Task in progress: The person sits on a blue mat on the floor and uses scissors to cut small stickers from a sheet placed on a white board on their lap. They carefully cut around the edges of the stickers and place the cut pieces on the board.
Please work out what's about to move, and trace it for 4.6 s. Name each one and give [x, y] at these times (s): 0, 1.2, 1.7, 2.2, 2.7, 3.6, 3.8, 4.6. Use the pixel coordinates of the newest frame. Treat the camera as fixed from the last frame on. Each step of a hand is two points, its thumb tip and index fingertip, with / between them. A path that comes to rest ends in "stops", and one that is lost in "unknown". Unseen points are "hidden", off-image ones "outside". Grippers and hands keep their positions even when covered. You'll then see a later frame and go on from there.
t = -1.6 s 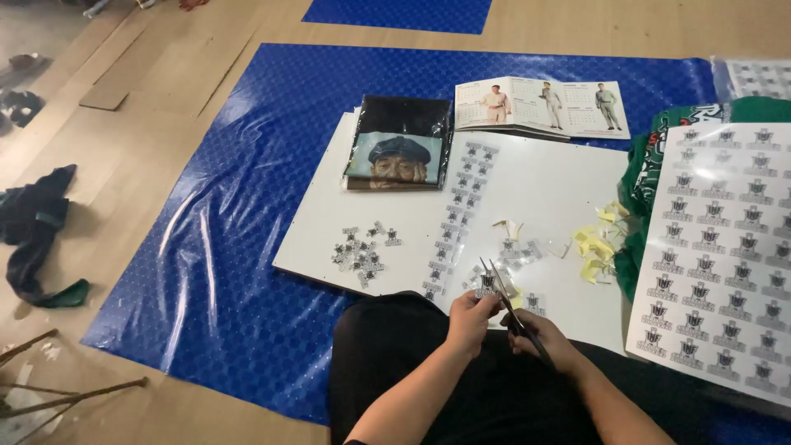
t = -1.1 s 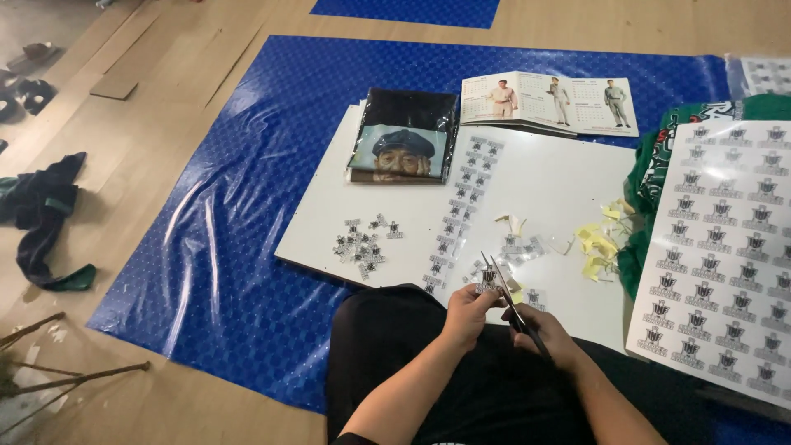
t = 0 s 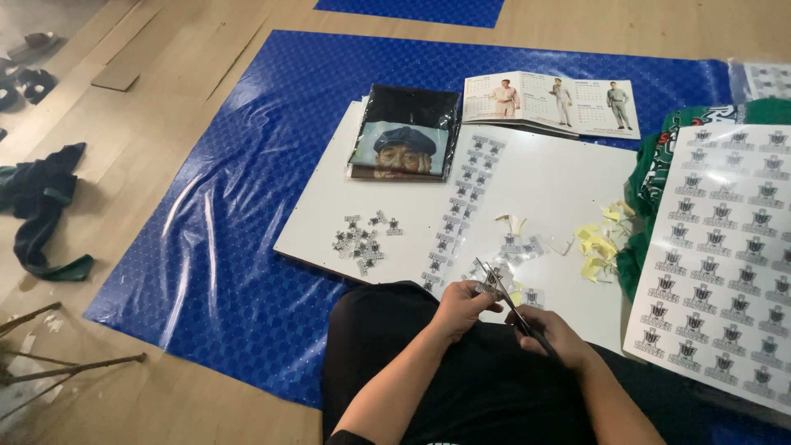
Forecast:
right hand: [517, 341]/[506, 327] [520, 344]/[523, 344] [517, 345]/[507, 335] [517, 342]/[506, 332] [516, 337]/[505, 324] [515, 337]/[507, 325] [516, 337]/[509, 326] [518, 341]/[509, 333]

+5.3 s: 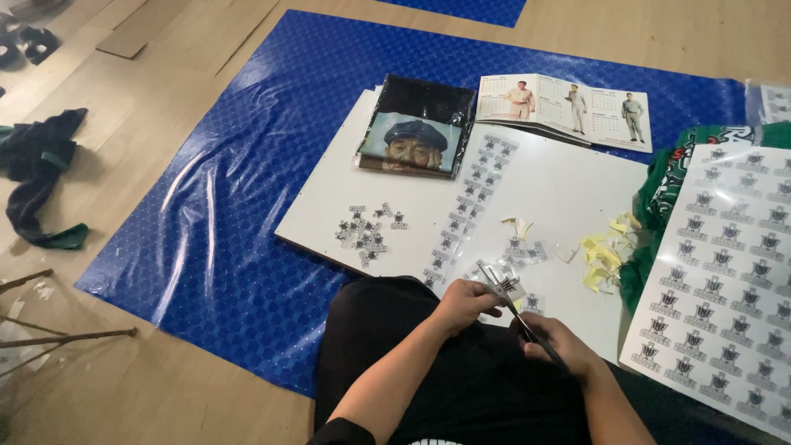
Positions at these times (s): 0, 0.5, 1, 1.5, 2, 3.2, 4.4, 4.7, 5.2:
right hand: [519, 345]/[514, 341] [516, 344]/[512, 339] [517, 345]/[507, 335] [514, 344]/[509, 338] [517, 345]/[507, 334] [512, 343]/[505, 337] [515, 340]/[499, 322] stops

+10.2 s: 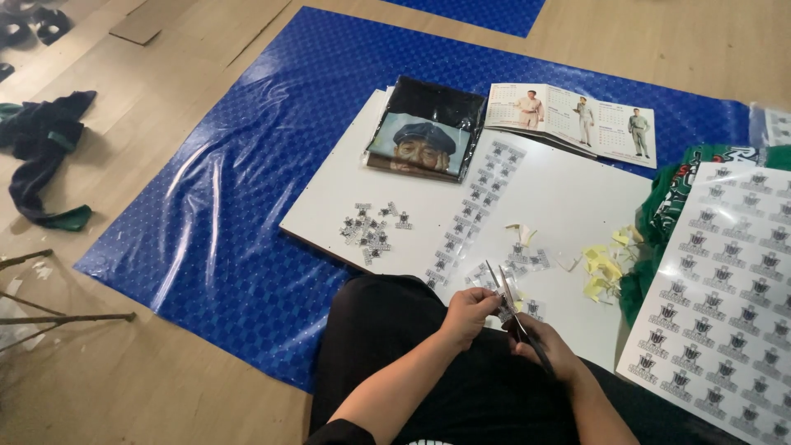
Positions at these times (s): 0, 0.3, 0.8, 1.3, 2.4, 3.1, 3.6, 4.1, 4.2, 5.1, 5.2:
right hand: [512, 344]/[503, 333] [512, 345]/[500, 327] [513, 344]/[505, 336] [514, 343]/[503, 329] [515, 343]/[503, 322] [514, 345]/[506, 333] [515, 346]/[507, 331] [516, 347]/[510, 337] [517, 348]/[511, 341] [515, 350]/[508, 341] [516, 351]/[516, 346]

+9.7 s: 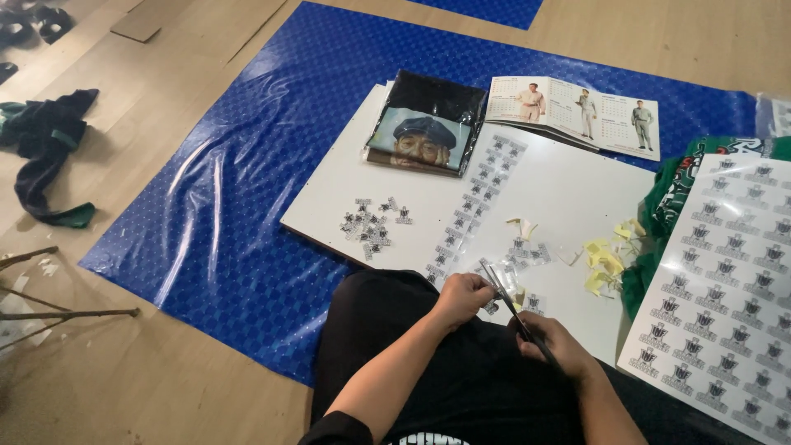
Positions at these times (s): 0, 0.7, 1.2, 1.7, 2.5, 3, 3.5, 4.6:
small clear sticker with black logo: [492, 303] [491, 304] [491, 306] [493, 308] [496, 310] [502, 310] [508, 311] [512, 312]
left hand: [490, 291]/[492, 299] [487, 292]/[492, 298] [488, 295]/[490, 304] [494, 296]/[491, 306] [494, 298]/[494, 307] [499, 297]/[499, 308] [507, 303]/[502, 311] [508, 298]/[508, 305]

